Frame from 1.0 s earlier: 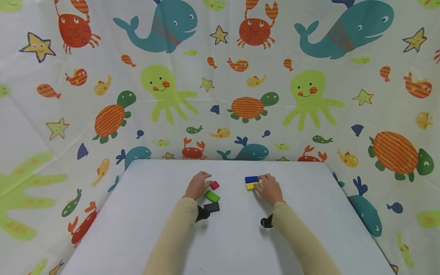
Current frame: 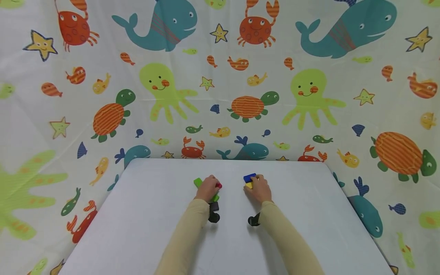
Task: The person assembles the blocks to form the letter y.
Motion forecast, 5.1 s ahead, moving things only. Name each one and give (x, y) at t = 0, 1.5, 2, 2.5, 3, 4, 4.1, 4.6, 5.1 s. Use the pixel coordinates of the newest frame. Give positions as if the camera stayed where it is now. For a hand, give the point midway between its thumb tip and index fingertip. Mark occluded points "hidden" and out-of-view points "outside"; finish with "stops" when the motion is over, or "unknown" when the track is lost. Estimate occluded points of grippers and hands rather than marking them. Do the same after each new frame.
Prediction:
small red block: (219, 186) (238, 191) (241, 192) stops
left hand: (216, 188) (234, 192) stops

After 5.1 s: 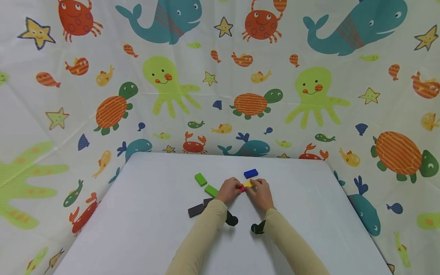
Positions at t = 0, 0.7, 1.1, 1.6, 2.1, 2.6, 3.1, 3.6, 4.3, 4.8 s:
blue block: (251, 173) (251, 173) (251, 173) (251, 173) (250, 174) (252, 175) (263, 175) (265, 177) stops
right hand: (245, 185) (249, 179) (250, 172) (246, 171) (244, 173) (247, 174) (259, 176) (261, 178) (261, 180) (260, 181)

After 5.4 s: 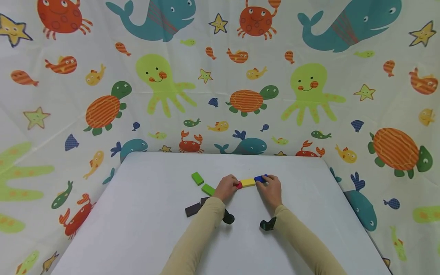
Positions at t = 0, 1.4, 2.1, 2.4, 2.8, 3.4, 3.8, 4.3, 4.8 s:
left hand: (235, 187) (235, 188) (236, 189) (235, 189) (236, 189) (235, 189) (226, 181) (195, 180) (196, 180)
right hand: (257, 180) (254, 180) (254, 180) (254, 180) (255, 180) (255, 180) (255, 180) (242, 184) (237, 188)

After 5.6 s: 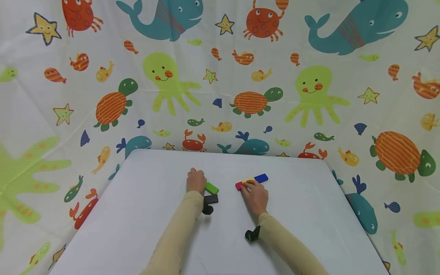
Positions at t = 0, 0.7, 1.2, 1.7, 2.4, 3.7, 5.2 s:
green block: hidden (219, 173) (231, 174) (233, 176) (235, 175) stops
left hand: (199, 178) (216, 174) (228, 175) (229, 179) stops

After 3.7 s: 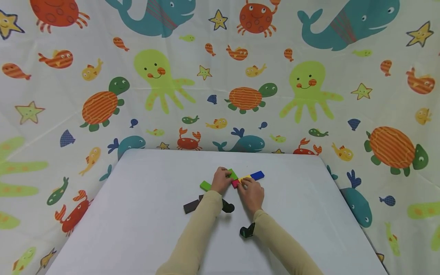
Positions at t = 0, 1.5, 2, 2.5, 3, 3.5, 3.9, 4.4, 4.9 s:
left hand: (229, 176) (228, 176) (228, 176) (226, 176) (227, 176) (220, 174) (206, 182) (206, 188) (207, 180)

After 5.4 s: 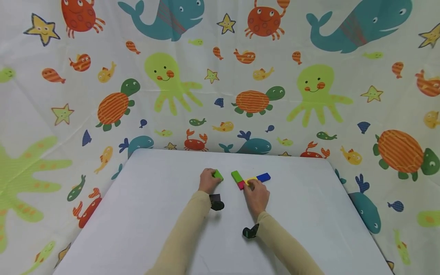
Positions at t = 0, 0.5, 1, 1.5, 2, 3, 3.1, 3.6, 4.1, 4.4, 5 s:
green block: (218, 176) (220, 176) (222, 175) (223, 172) (224, 171) (227, 167) (227, 167) (230, 166) stops
left hand: (215, 176) (217, 176) (218, 175) (219, 173) (218, 172) (220, 167) (221, 168) (224, 170) (228, 169) stops

